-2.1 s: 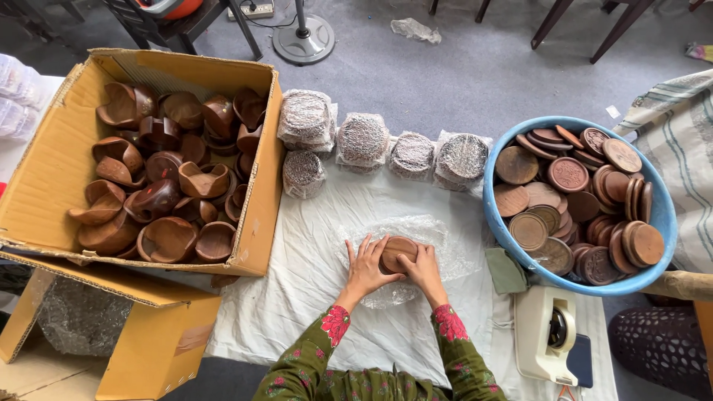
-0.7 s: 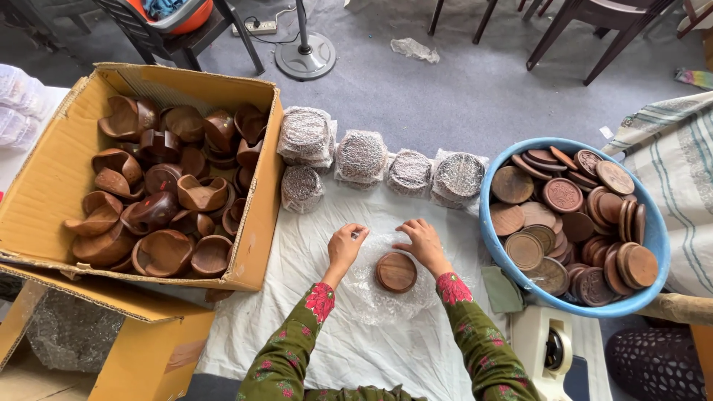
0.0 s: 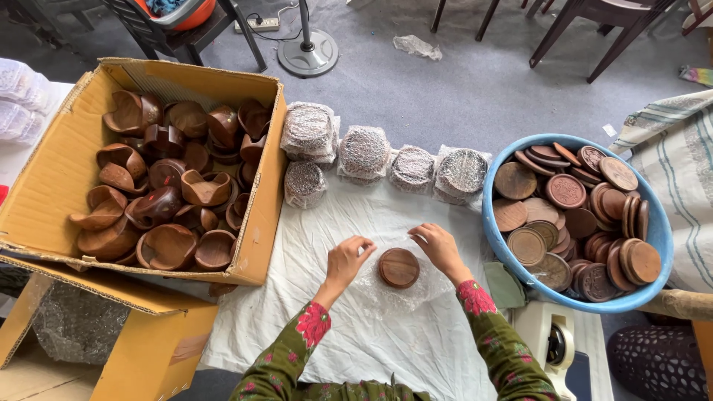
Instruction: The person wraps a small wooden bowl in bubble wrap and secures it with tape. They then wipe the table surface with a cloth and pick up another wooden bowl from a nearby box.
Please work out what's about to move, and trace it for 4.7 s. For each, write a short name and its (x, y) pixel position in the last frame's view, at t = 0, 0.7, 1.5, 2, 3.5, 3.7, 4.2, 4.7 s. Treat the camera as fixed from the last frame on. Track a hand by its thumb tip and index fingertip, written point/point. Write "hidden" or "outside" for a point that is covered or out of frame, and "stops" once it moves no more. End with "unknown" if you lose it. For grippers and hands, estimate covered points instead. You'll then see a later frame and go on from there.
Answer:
left hand: (374, 247)/(370, 245) (401, 283)/(392, 251) (399, 293)/(396, 270) (409, 299)/(408, 295) (400, 291)/(397, 272) (395, 286)/(397, 268) stops
right hand: (411, 237)/(411, 234) (427, 264)/(420, 257) (393, 291)/(396, 259) (408, 272)/(396, 263) (402, 292)/(399, 276) (403, 290)/(398, 276) (446, 303)/(452, 298) (425, 262)/(440, 260)

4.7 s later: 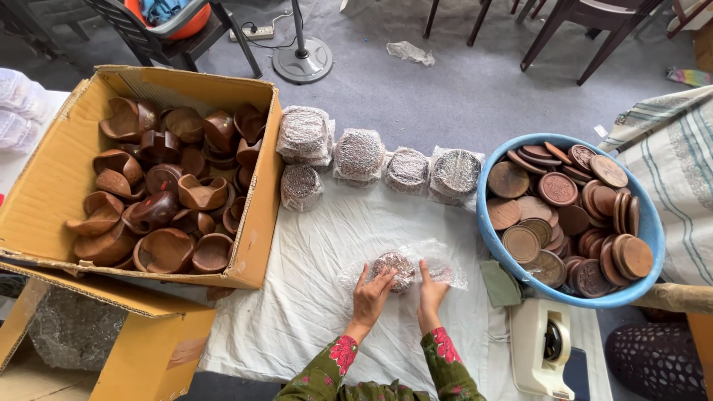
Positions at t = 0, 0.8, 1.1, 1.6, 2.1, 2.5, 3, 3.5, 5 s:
clear bubble wrap sheet: (401, 268) (392, 270) (394, 270) (394, 270) (392, 271) (380, 268) (377, 270) (391, 265) (379, 275)
left hand: (394, 281)/(395, 269) (392, 283)/(395, 274) (392, 283)/(395, 275) (392, 283)/(395, 275) (391, 283)/(395, 275) (386, 278)/(386, 273) (381, 284)/(379, 273) (381, 256)/(383, 248) (386, 274)/(371, 236)
right hand: (423, 261)/(439, 259) (412, 254)/(409, 246) (412, 253)/(428, 242) (418, 251)/(433, 249) (419, 253)/(428, 239) (394, 272)/(396, 249) (365, 289)/(387, 251) (362, 293)/(385, 257) (375, 299)/(379, 252)

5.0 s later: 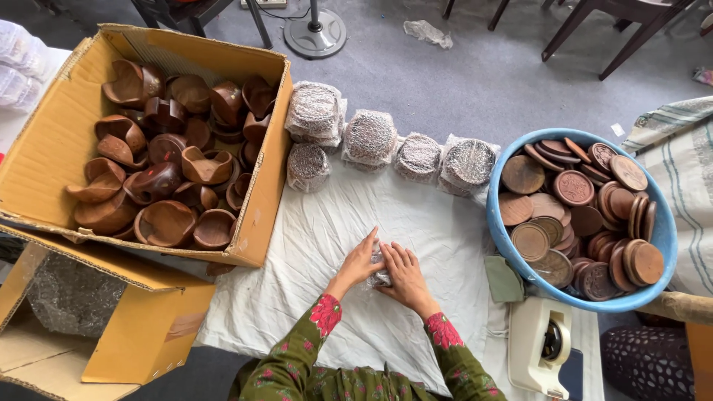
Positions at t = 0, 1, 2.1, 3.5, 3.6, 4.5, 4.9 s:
clear bubble wrap sheet: (380, 266) (367, 262) (364, 260) (374, 261) (375, 261) (391, 267) (396, 267)
left hand: (387, 265)/(374, 226) (365, 293)/(353, 285) (359, 268)/(328, 238) (363, 253)/(355, 251) (363, 253)/(353, 250) (410, 279)/(391, 246) (415, 296)/(395, 248)
right hand: (374, 289)/(381, 243) (367, 278)/(383, 244) (370, 275)/(382, 245) (371, 271)/(385, 243) (371, 271)/(386, 243) (378, 268)/(393, 239) (401, 277)/(396, 239)

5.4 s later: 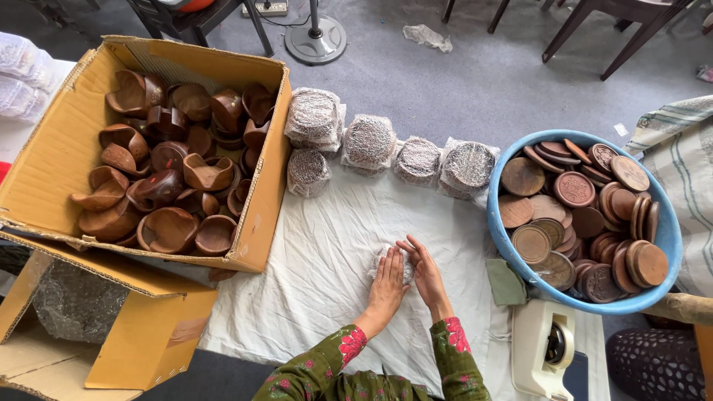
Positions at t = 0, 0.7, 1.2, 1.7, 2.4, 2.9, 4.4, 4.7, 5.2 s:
clear bubble wrap sheet: (392, 265) (400, 261) (394, 252) (394, 254) (398, 258) (403, 250) (403, 260) stops
left hand: (408, 285)/(399, 252) (398, 276)/(410, 253) (399, 276)/(406, 258) (402, 282)/(405, 267) (398, 287)/(394, 245) (402, 283)/(404, 251) stops
right hand: (423, 248)/(408, 235) (422, 263)/(420, 241) (399, 270)/(405, 243) (395, 265)/(393, 244) (400, 282)/(399, 249) (402, 278)/(405, 255) (407, 288)/(403, 270) stops

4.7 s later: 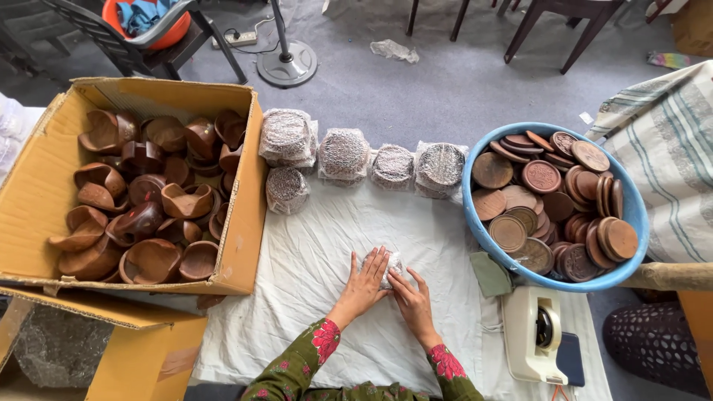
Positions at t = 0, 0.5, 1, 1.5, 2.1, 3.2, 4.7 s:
strip of clear tape: hidden hidden hidden hidden (552, 350) (551, 366) (432, 310)
right hand: (393, 292)/(388, 274) (392, 294)/(389, 273) (479, 335)/(493, 324) (563, 359)/(566, 365) (556, 347)/(552, 352) (562, 371)/(581, 369) (432, 314)/(436, 309)

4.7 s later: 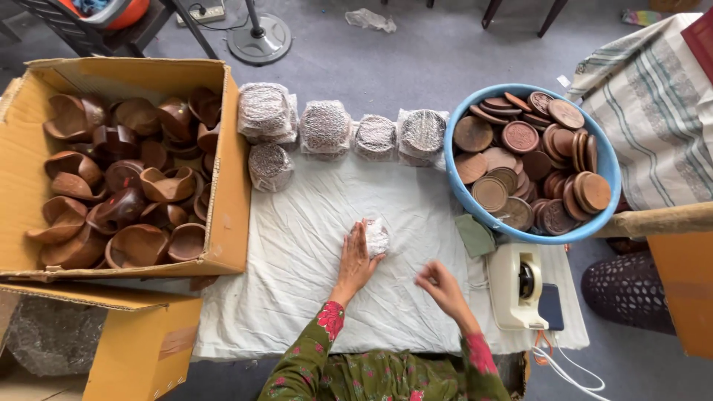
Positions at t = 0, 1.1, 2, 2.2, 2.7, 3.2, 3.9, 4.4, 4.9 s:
strip of clear tape: (419, 276) (378, 233) (384, 242) (385, 249) (391, 240) (379, 237) (386, 237) (380, 240) (380, 239)
left hand: (384, 256)/(361, 224) (375, 247)/(381, 235) (384, 254)/(379, 258) (385, 256)/(378, 259) (380, 254)/(384, 231) (387, 256)/(365, 222) (387, 257)/(372, 225) stops
right hand: (419, 280)/(423, 275) (380, 236)/(384, 231) (385, 248)/(387, 240) (388, 254)/(386, 245) (395, 239)/(395, 239) (377, 237)/(380, 240) (389, 235)/(393, 239) (379, 241)/(384, 244) (378, 241)/(386, 243)

